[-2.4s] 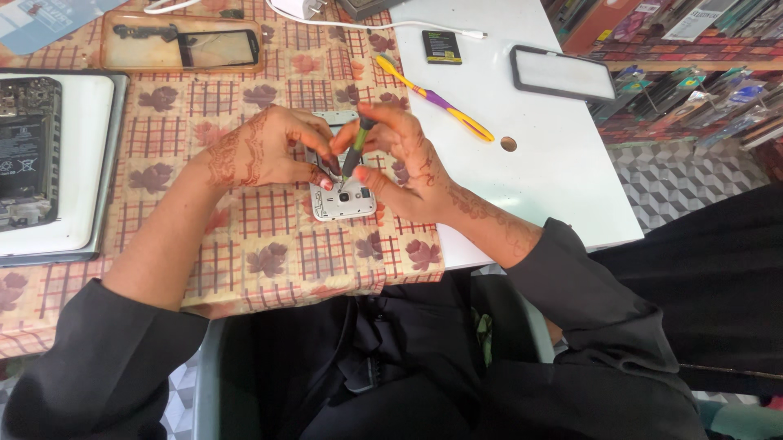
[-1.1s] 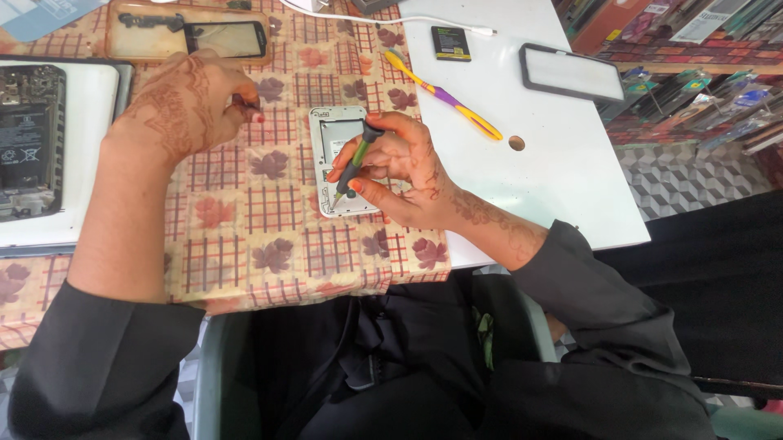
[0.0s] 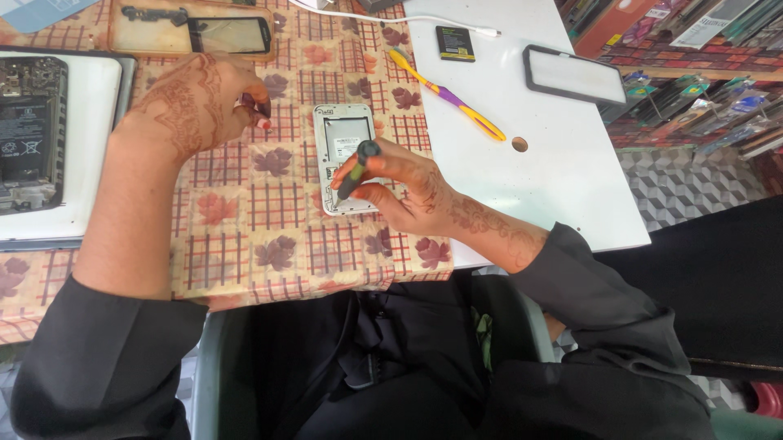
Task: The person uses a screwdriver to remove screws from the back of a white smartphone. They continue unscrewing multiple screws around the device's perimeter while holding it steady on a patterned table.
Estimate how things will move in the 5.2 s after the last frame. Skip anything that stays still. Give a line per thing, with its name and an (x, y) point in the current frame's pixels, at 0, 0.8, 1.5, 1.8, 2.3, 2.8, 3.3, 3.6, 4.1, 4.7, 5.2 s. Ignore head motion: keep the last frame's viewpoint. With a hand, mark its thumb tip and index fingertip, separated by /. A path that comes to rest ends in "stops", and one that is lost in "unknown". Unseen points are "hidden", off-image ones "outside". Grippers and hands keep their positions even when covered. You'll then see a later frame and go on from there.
green and black screwdriver: (355, 172) (359, 165) (358, 168) (360, 171) (360, 162) (356, 171) (355, 164) (358, 167) (360, 163) (365, 158) (400, 142)
left hand: (247, 114)/(260, 94) (309, 186)/(328, 164) (320, 200)/(340, 179) (319, 195)/(340, 176) (319, 196)/(339, 178) (320, 195)/(340, 177) (322, 197)/(341, 174) (323, 196)/(342, 176) (323, 222)/(341, 185) (326, 213)/(341, 191) (329, 211)/(340, 193)
right hand: (354, 195)/(358, 159) (358, 191)/(358, 136) (351, 194)/(359, 142) (354, 199)/(362, 154) (352, 196)/(362, 132) (355, 195)/(360, 141) (355, 200)/(364, 137) (354, 201)/(366, 147) (358, 195)/(365, 141) (361, 193)/(375, 138) (384, 166)/(435, 120)

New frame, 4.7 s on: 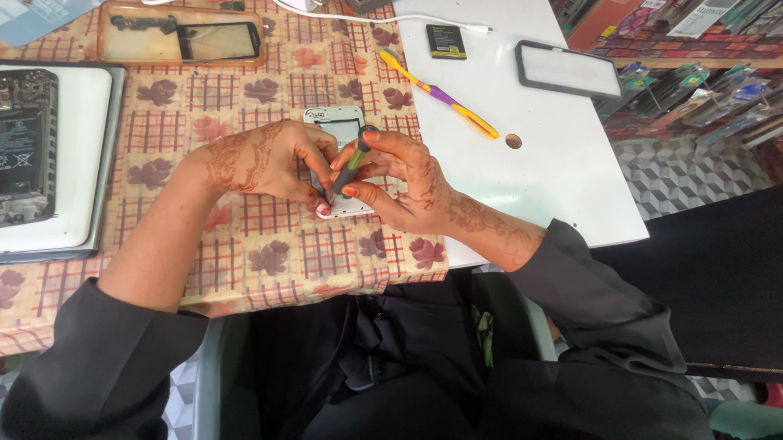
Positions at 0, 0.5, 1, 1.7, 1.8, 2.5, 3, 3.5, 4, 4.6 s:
green and black screwdriver: (355, 160) (389, 143) (386, 118) (369, 124) (368, 127) (388, 89) (388, 87) (376, 100) (383, 85) (378, 87)
white smartphone: (339, 163) (341, 163) (342, 162) (347, 181) (350, 192) stops
left hand: (319, 215)/(333, 193) (322, 213)/(333, 195) (323, 214)/(330, 200) (246, 123)/(257, 108) (249, 126)/(257, 110) (257, 121)/(270, 106) (308, 165)/(317, 126) (325, 184)/(328, 135) (332, 163)/(341, 134) (328, 157)/(342, 133)
right hand: (352, 194)/(363, 140) (374, 167)/(421, 120) (373, 146)/(415, 84) (364, 155)/(379, 93) (363, 161)/(377, 94) (381, 113)/(407, 55) (379, 114)/(405, 52) (369, 132)/(389, 74) (375, 117)/(400, 58) (369, 122)/(395, 59)

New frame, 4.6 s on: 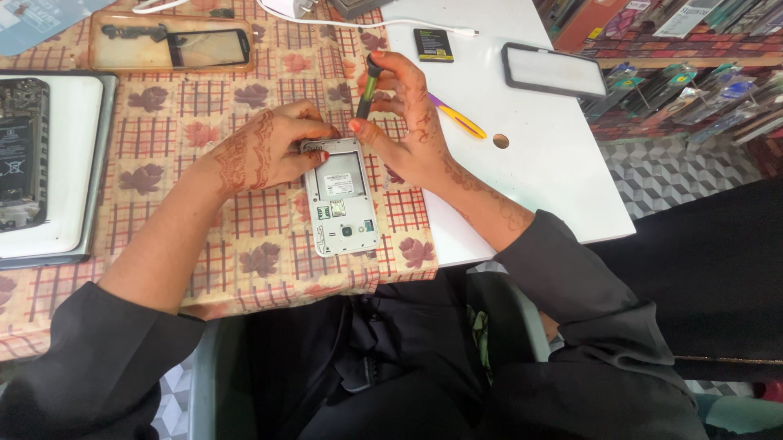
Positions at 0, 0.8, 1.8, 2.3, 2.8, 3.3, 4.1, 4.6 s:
left hand: (321, 160)/(334, 137) (320, 163)/(331, 138) (320, 163)/(332, 139) (318, 164)/(331, 138) (333, 157)/(336, 141) (335, 156)/(338, 139) (342, 155)/(344, 143) (313, 135)/(315, 127)
right hand: (360, 125)/(383, 63) (362, 117)/(383, 46) (372, 129)/(394, 40) (372, 129)/(391, 51) (377, 116)/(403, 48) (387, 121)/(400, 49) (384, 119)/(406, 47) (371, 127)/(389, 58)

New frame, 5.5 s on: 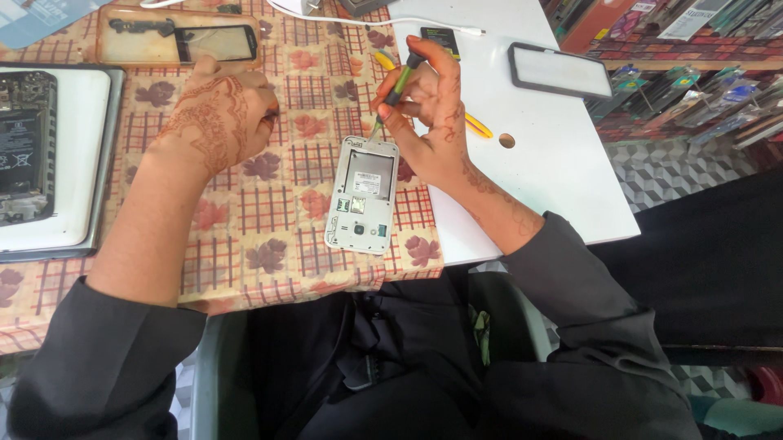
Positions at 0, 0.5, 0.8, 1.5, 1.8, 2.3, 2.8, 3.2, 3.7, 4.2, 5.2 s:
green and black screwdriver: (398, 86) (397, 86) (391, 85) (388, 93) (392, 90) (379, 97) (378, 96) (378, 83) stops
left hand: (262, 125)/(260, 115) (267, 126)/(259, 120) (266, 125)/(264, 117) (252, 128)/(260, 116) (249, 120)/(259, 110) (266, 119)/(277, 105) (343, 168)/(341, 142) (346, 159)/(342, 141) stops
right hand: (380, 108)/(414, 47) (383, 108)/(404, 48) (378, 109)/(395, 50) (378, 117)/(403, 67) (393, 104)/(414, 49) (377, 123)/(404, 72) (365, 125)/(391, 63) (366, 113)/(391, 47) (368, 112)/(393, 48) (366, 123)/(387, 58) (362, 118)/(387, 51)

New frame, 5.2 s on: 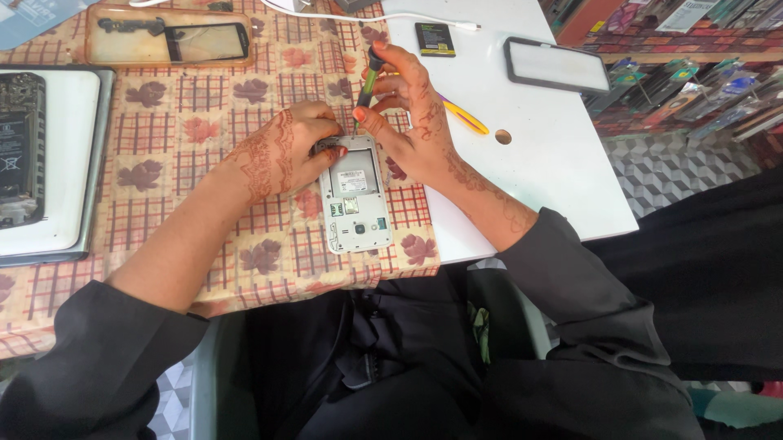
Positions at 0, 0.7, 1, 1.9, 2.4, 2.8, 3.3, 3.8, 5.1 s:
right hand: (357, 118)/(380, 50) (366, 108)/(389, 42) (356, 117)/(376, 41) (378, 114)/(396, 43) (381, 115)/(393, 46) (380, 114)/(396, 45) (375, 115)/(390, 49) (367, 122)/(386, 53) (358, 120)/(373, 57)

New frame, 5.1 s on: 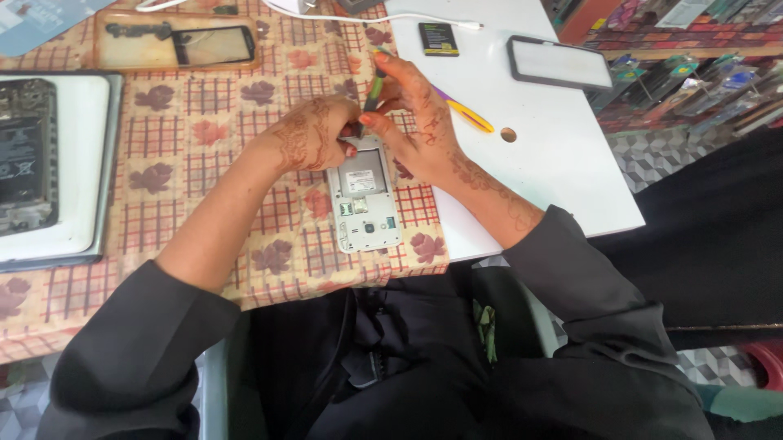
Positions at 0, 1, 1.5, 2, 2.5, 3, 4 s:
green and black screwdriver: (374, 92) (377, 87) (378, 91) (379, 93) (376, 96) (369, 107) (369, 112)
right hand: (367, 122)/(382, 60) (372, 119)/(388, 50) (369, 124)/(387, 57) (378, 115)/(383, 61) (365, 118)/(373, 60) (372, 124)/(367, 71) (364, 136)/(366, 87)

